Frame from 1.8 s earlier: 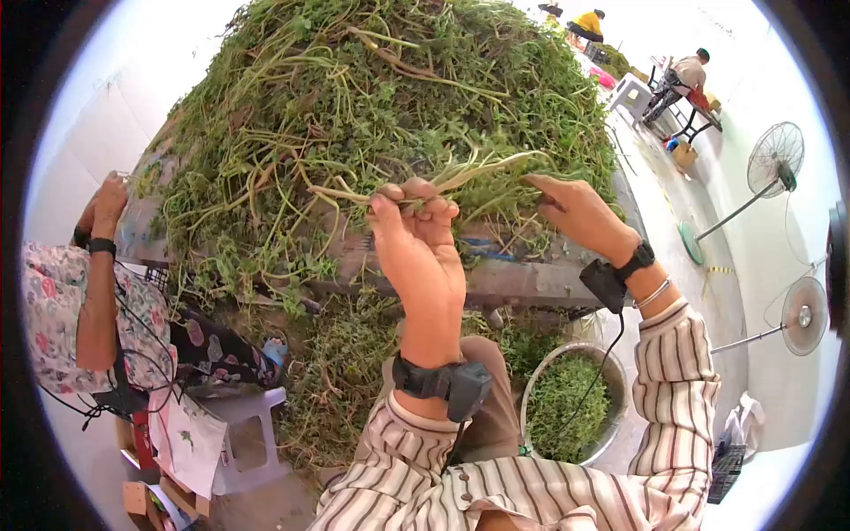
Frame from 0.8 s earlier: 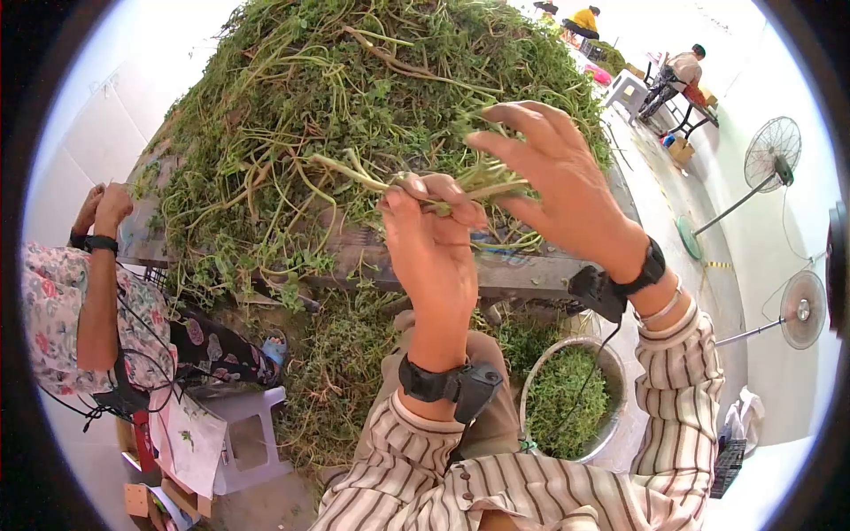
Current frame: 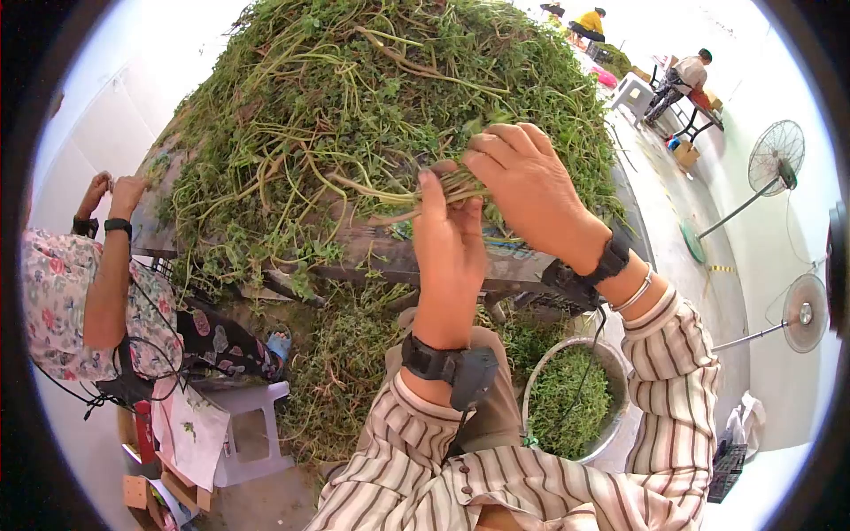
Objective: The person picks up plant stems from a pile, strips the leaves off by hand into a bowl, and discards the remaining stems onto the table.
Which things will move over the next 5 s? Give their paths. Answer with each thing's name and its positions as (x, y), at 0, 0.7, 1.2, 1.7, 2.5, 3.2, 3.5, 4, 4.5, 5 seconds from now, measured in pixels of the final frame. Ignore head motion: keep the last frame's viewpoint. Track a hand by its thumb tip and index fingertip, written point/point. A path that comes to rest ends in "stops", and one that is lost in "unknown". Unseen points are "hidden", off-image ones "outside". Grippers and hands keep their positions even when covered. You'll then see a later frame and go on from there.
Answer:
bunch of green plant stems: (432, 194) (441, 194) (447, 199) (444, 199) (462, 201) (472, 206) (441, 204) (448, 205) (471, 208) (452, 207)
handful of plucked leaves: hidden hidden hidden hidden hidden (570, 171) (609, 153) (568, 198) (587, 199) (607, 199)
left hand: (422, 175)/(449, 165) (431, 178)/(454, 173) (449, 180)/(467, 179) (437, 179)/(459, 185) (494, 184)/(506, 196) (501, 186)/(514, 199) (452, 179)/(470, 187) (460, 183)/(477, 190) (491, 185)/(506, 194) (470, 185)/(484, 197)
right hand: (494, 184)/(474, 161) (582, 173)/(575, 153) (546, 187)/(549, 173) (584, 151)/(569, 143) (546, 182)/(534, 178) (559, 182)/(551, 176) (616, 133)/(602, 137) (550, 204)/(543, 192) (570, 168)/(568, 179) (593, 156)/(582, 156)

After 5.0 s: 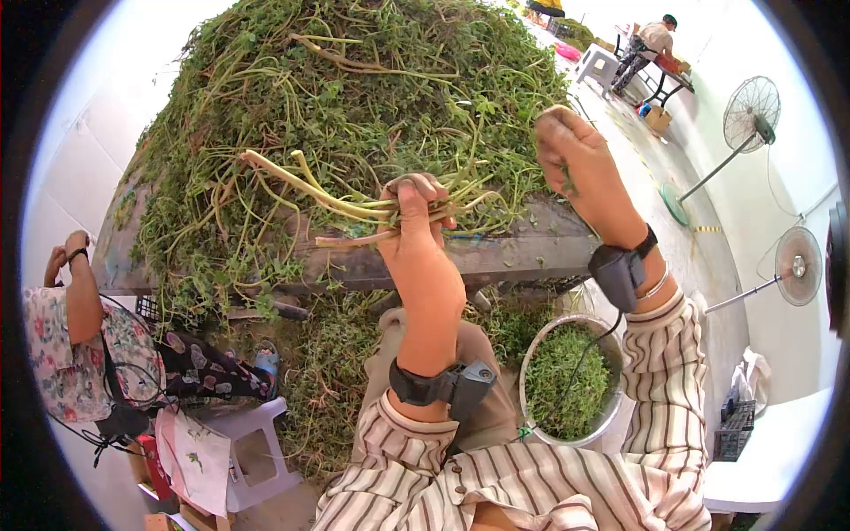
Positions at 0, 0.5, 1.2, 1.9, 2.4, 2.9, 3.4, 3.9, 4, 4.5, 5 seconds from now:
bunch of green plant stems: (389, 210) (398, 208) (404, 207) (406, 205) (408, 201) (407, 203) (420, 202) (413, 201) (405, 202) (416, 201) (424, 202)
handful of plucked leaves: (567, 175) hidden hidden hidden (550, 229) (537, 249) (543, 238) (597, 228) (600, 234) (599, 245) (577, 218)
left hand: (405, 182)/(424, 193) (418, 181)/(434, 190) (428, 184)/(440, 193) (423, 184)/(440, 192) (365, 189)/(382, 191) (363, 191)/(378, 193) (382, 188)/(400, 190) (371, 188)/(386, 186) (358, 193)/(371, 193) (363, 189)/(378, 192) (375, 190)/(388, 191)
right hand: (546, 130)/(534, 132) (509, 158)/(496, 137) (519, 138)/(508, 133) (517, 168)/(511, 153) (540, 227)/(534, 220) (535, 203)/(525, 202) (535, 200)/(523, 193) (599, 202)/(592, 194) (607, 205)/(599, 200) (610, 202)/(593, 195) (560, 214)/(560, 201)

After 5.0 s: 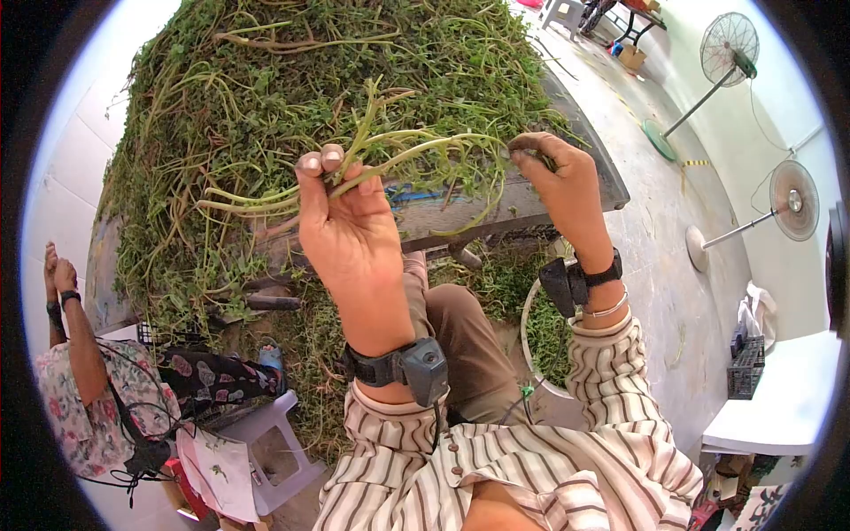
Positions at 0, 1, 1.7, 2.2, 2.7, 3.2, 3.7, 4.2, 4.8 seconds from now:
bunch of green plant stems: (353, 170) (352, 171) (353, 173) (344, 168) (359, 166) (344, 171) (359, 174) (322, 174) (342, 172)
handful of plucked leaves: (542, 159) (553, 171) (515, 179) (577, 179) (507, 179) (508, 178) hidden hidden (491, 172)
left hand: (299, 170)/(311, 168) (296, 172)/(309, 171) (300, 169)/(314, 169) (279, 178)/(295, 175) (292, 173)/(306, 171) (281, 177)/(294, 174) (301, 169)/(316, 169) (257, 187)/(271, 184) (275, 180)/(291, 176)
right hand: (520, 156)/(520, 143) (556, 143)/(544, 132) (504, 151)/(494, 142) (585, 143)/(567, 144) (494, 174)/(481, 164) (489, 174)/(487, 166) (511, 173)/(508, 161) (548, 149)/(544, 150) (473, 178)/(464, 161)

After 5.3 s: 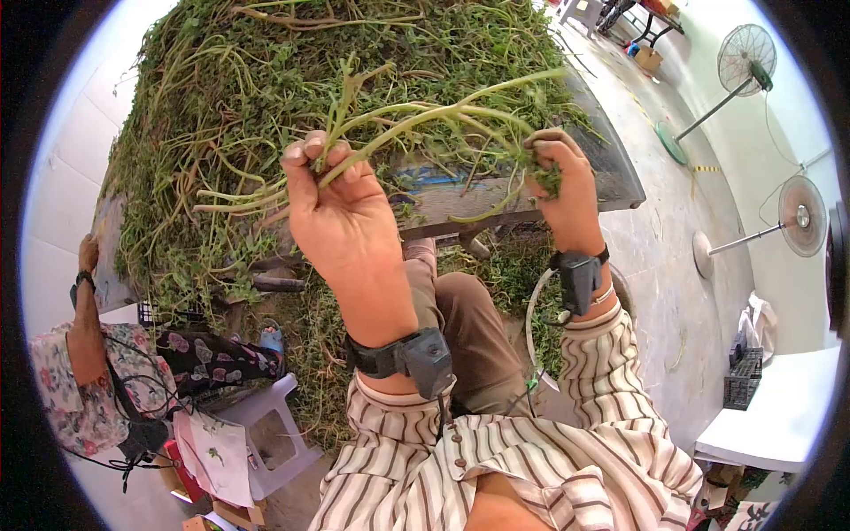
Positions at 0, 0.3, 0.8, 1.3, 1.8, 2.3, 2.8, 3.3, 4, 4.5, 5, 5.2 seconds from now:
bunch of green plant stems: (351, 154) (359, 153) (363, 154) (355, 155) (400, 148) (387, 148) (403, 147) (396, 148) (371, 157) (398, 154) (375, 152) (372, 150)
handful of plucked leaves: (546, 177) (531, 175) (500, 195) (499, 188) (584, 168) (646, 283) hidden hidden hidden hidden hidden hidden
left hand: (280, 159)/(295, 155) (287, 158)/(302, 154) (291, 155)/(307, 151) (284, 159)/(297, 154) (332, 142)/(348, 138) (299, 151)/(315, 149) (324, 147)/(343, 142) (322, 147)/(338, 147) (302, 152)/(315, 148) (316, 150)/(334, 147) (302, 152)/(314, 144) (299, 155)/(313, 149)
right hand: (537, 160)/(531, 152) (525, 167)/(521, 145) (466, 161)/(446, 142) (478, 156)/(463, 147) (582, 145)/(576, 138) (650, 273)/(651, 268) (603, 206)/(595, 195) (497, 141)/(494, 126) (610, 131)/(597, 140) (510, 153)/(492, 138) (451, 155)/(438, 149) (473, 142)/(461, 127)

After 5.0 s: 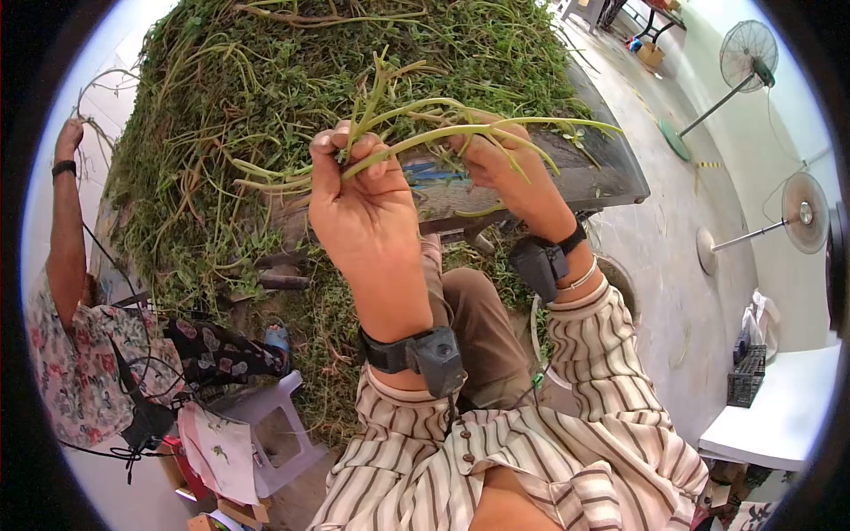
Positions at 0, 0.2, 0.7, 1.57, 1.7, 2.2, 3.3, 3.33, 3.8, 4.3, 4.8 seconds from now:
bunch of green plant stems: (384, 146) (380, 144) (373, 152) (390, 137) (411, 129) (424, 147) (466, 162) (472, 157) (525, 163) (677, 212) (611, 294)
short thin plant stem: hidden hidden (516, 97) (513, 86) (474, 105) hidden hidden hidden hidden hidden hidden
left hand: (311, 147)/(323, 138) (307, 149)/(321, 144) (294, 154)/(308, 154) (419, 109)/(430, 100) (478, 115)/(471, 97) (476, 110)/(496, 114) (467, 113)/(492, 143) (478, 115)/(500, 143) (566, 142)/(576, 123) (589, 159)/(567, 125) (491, 123)/(492, 103)
right hand: (459, 149)/(445, 144) (480, 137)/(468, 122) (542, 113)/(539, 106) (558, 98)/(552, 103) (526, 117)/(521, 114) (512, 105)/(503, 110) (655, 260)/(654, 251) (653, 254)/(652, 243) (552, 220)/(563, 167) (670, 216)/(663, 213) (622, 272)/(616, 274)

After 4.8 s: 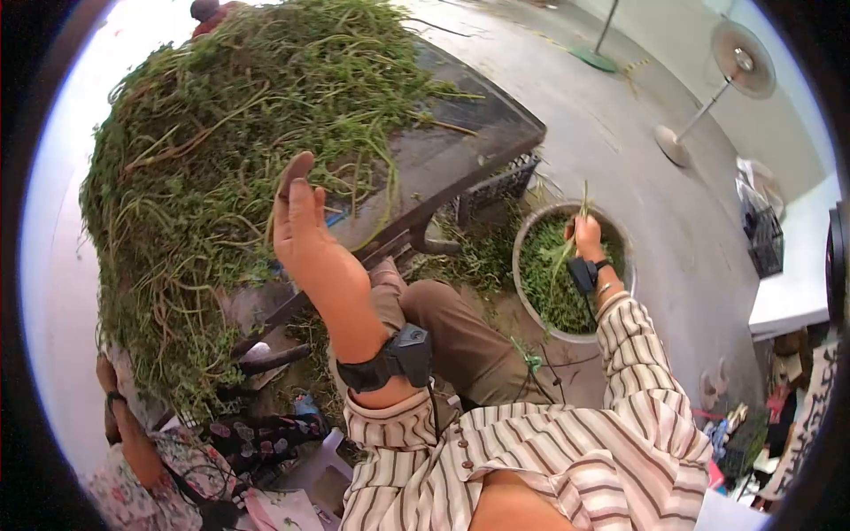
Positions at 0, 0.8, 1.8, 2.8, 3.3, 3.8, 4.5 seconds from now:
long curved leafy stem: hidden hidden (306, 82) (220, 260) (220, 260) (223, 258) (238, 246)
left hand: (287, 186)/(294, 162) (232, 230)/(230, 214) (241, 226)/(240, 203) (207, 254)/(231, 240) (206, 260)/(230, 251) (206, 262)/(227, 252) (215, 250)/(239, 241)
right hand: (575, 212)/(571, 218) (428, 186)/(403, 171) (308, 48)/(301, 35) (283, 139)/(270, 130) (303, 130)/(294, 123) (293, 178)/(290, 167) (276, 201)/(271, 180)

